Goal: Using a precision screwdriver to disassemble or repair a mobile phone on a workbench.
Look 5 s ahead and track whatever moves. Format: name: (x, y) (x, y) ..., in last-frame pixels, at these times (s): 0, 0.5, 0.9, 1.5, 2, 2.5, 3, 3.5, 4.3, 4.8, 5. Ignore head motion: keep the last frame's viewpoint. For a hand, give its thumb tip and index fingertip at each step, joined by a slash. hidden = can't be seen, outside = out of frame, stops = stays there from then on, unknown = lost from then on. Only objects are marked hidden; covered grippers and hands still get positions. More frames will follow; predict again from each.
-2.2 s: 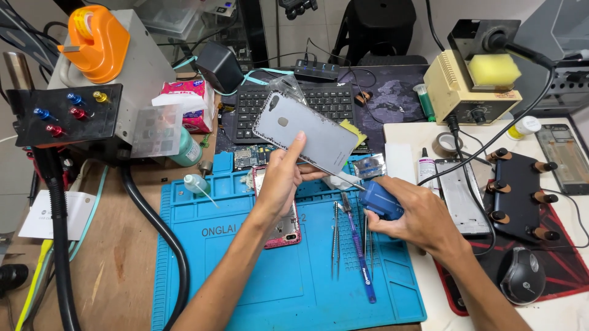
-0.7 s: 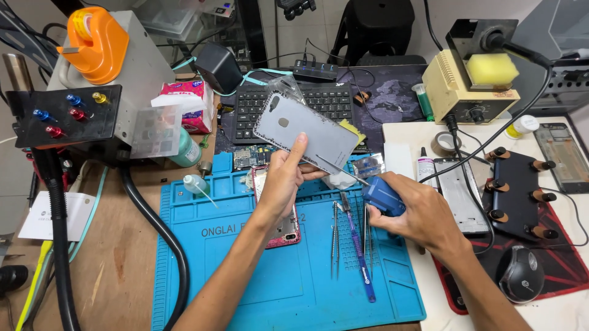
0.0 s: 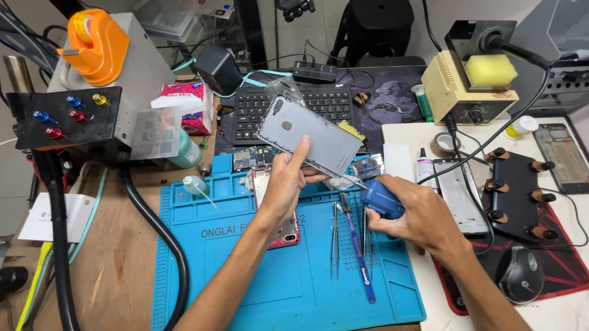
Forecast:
grey phone back cover: (309, 136) (313, 138) (305, 135) (348, 219) (347, 224) (351, 223) (353, 227) (359, 224) (370, 238) (384, 243) (384, 244)
blue electric screwdriver tool: (381, 199) (383, 198) (381, 200) (388, 217) (382, 220) (384, 219) (389, 223) (390, 222) (396, 230) (408, 232) (409, 234)
left hand: (308, 138)/(328, 150) (313, 140)/(333, 153) (306, 139)/(322, 145) (353, 194)/(346, 161) (331, 159)/(327, 159) (318, 150)/(317, 150) (320, 149)/(319, 149) (315, 149)/(319, 157) (316, 199)/(315, 195) (319, 215)/(311, 213) (318, 219)/(309, 216)
right hand: (364, 215)/(374, 186) (365, 214)/(375, 185) (367, 214)/(373, 187) (380, 206)/(354, 194) (368, 205)/(345, 193) (367, 209)/(352, 205) (373, 212)/(354, 207) (373, 215)/(360, 206) (379, 231)/(364, 220) (391, 243)/(384, 232) (394, 244)/(385, 236)

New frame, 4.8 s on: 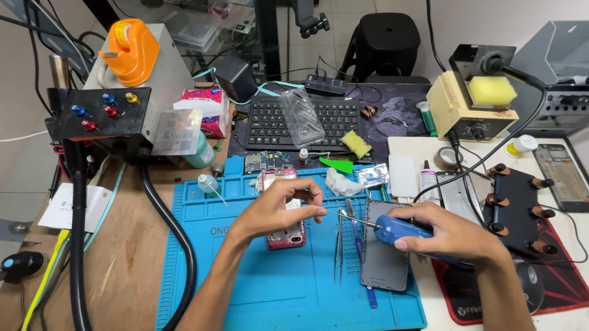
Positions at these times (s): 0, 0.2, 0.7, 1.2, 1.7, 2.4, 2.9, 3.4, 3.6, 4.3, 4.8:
grey phone back cover: (387, 246) (387, 246) (387, 251) (386, 243) (380, 242) (378, 239) (374, 239) (375, 240) (375, 243) (393, 250) (393, 253)
left hand: (327, 212)/(319, 210) (326, 215)/(317, 212) (322, 223)/(314, 222) (332, 217)/(337, 198) (326, 202)/(326, 202) (312, 200)/(317, 200) (310, 192)/(315, 196) (312, 201)/(315, 203) (318, 207)/(317, 203) (329, 223)/(319, 224) (325, 224)/(315, 225)
right hand: (394, 244)/(386, 235) (396, 245)/(388, 239) (397, 251)/(388, 243) (402, 238)/(391, 214) (393, 237)/(382, 215) (388, 236)/(377, 217) (384, 232)/(373, 224) (386, 232)/(374, 224) (385, 234)/(372, 225) (404, 251)/(393, 240) (402, 252)/(391, 248)

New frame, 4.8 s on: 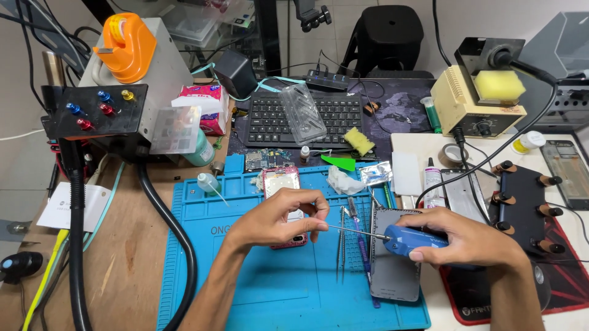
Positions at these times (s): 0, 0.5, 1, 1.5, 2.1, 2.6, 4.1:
grey phone back cover: (397, 253) (391, 246) (392, 246) (396, 227) (363, 226) (323, 171) (313, 154)
blue electric screwdriver tool: (421, 245) (418, 237) (418, 237) (435, 222) (401, 225) (393, 217) (379, 212)
left hand: (327, 225)/(317, 226) (333, 219)/(324, 204) (332, 213)/(321, 212) (316, 189)/(316, 190) (337, 190)/(337, 202) (325, 180)/(312, 154) (296, 165)/(306, 157)
right hand: (406, 253)/(395, 247) (402, 244)/(391, 233) (402, 245)/(390, 234) (435, 216)/(405, 216) (397, 217)/(369, 203) (385, 213)/(367, 195) (361, 228)/(370, 195)

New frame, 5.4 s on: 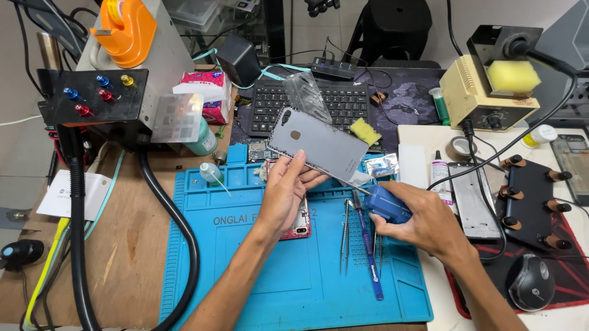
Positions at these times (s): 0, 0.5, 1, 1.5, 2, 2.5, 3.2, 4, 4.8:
grey phone back cover: (318, 144) (321, 148) (320, 147) (300, 135) (298, 135) (299, 135) (291, 132) (320, 146) (327, 152)
blue electric screwdriver tool: (387, 204) (387, 205) (387, 205) (393, 202) (394, 201) (396, 201) (398, 200) (386, 204) (387, 206)
left hand: (300, 154)/(311, 153) (304, 157)/(315, 152) (303, 157)/(313, 152) (282, 152)/(292, 148) (281, 152)/(290, 149) (281, 152)/(290, 147) (274, 149)/(283, 144) (305, 155)/(310, 164) (304, 156)/(315, 165)
right hand: (368, 220)/(378, 187) (369, 222)/(378, 189) (368, 222)/(377, 189) (373, 217)/(385, 186) (375, 218)/(386, 185) (376, 218)/(387, 186) (380, 217)/(390, 185) (367, 218)/(378, 187) (369, 223)/(377, 192)

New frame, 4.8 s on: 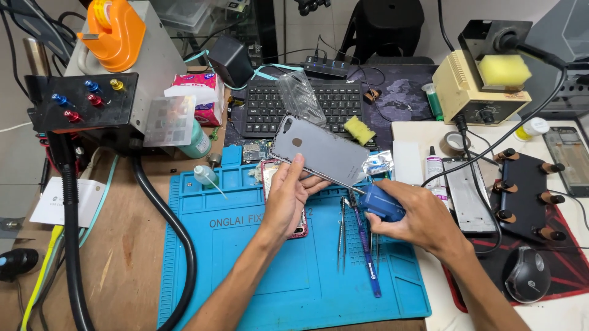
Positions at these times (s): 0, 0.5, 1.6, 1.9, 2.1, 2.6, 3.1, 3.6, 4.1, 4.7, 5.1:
grey phone back cover: (320, 151) (322, 151) (313, 149) (313, 151) (312, 160) (320, 153) (323, 153) (322, 149) (324, 151) (327, 159) (323, 153)
left hand: (297, 156)/(308, 165) (299, 157)/(308, 166) (294, 156)/(301, 155) (299, 158)/(295, 149) (295, 152)/(299, 145) (307, 156)/(305, 143) (299, 153)/(305, 147) (294, 151)/(302, 145) (295, 153)/(302, 147) (301, 156)/(310, 151) (295, 153)/(304, 147)
right hand: (363, 221)/(372, 189) (363, 221)/(371, 188) (365, 214)/(373, 183) (366, 213)/(375, 182) (367, 209)/(379, 178) (360, 210)/(373, 178) (360, 213)/(371, 181) (363, 215)/(374, 183) (364, 219)/(372, 187) stops

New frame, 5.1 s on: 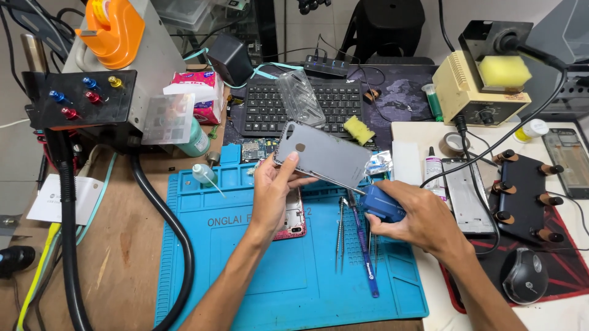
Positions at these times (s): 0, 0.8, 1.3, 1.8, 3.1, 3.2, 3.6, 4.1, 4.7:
grey phone back cover: (324, 154) (331, 157) (328, 154) (306, 130) (273, 129) (272, 130) (269, 127) (272, 128) (308, 137)
blue electric screwdriver tool: (382, 203) (378, 205) (378, 204) (390, 190) (368, 204) (370, 204) (379, 200) (375, 204) (376, 208)
left hand: (296, 154)/(305, 148) (304, 156)/(313, 149) (299, 153)/(310, 146) (284, 150)/(280, 136) (284, 147)/(296, 134) (282, 150)/(293, 136) (283, 153)/(294, 139) (286, 155)/(298, 138) (302, 154)/(310, 141)
right hand: (364, 223)/(373, 189) (360, 222)/(370, 188) (360, 222)/(370, 187) (373, 202)/(387, 174) (353, 219)/(365, 187) (354, 219)/(367, 186) (362, 212)/(374, 181) (359, 219)/(371, 187) (362, 224)/(366, 190)

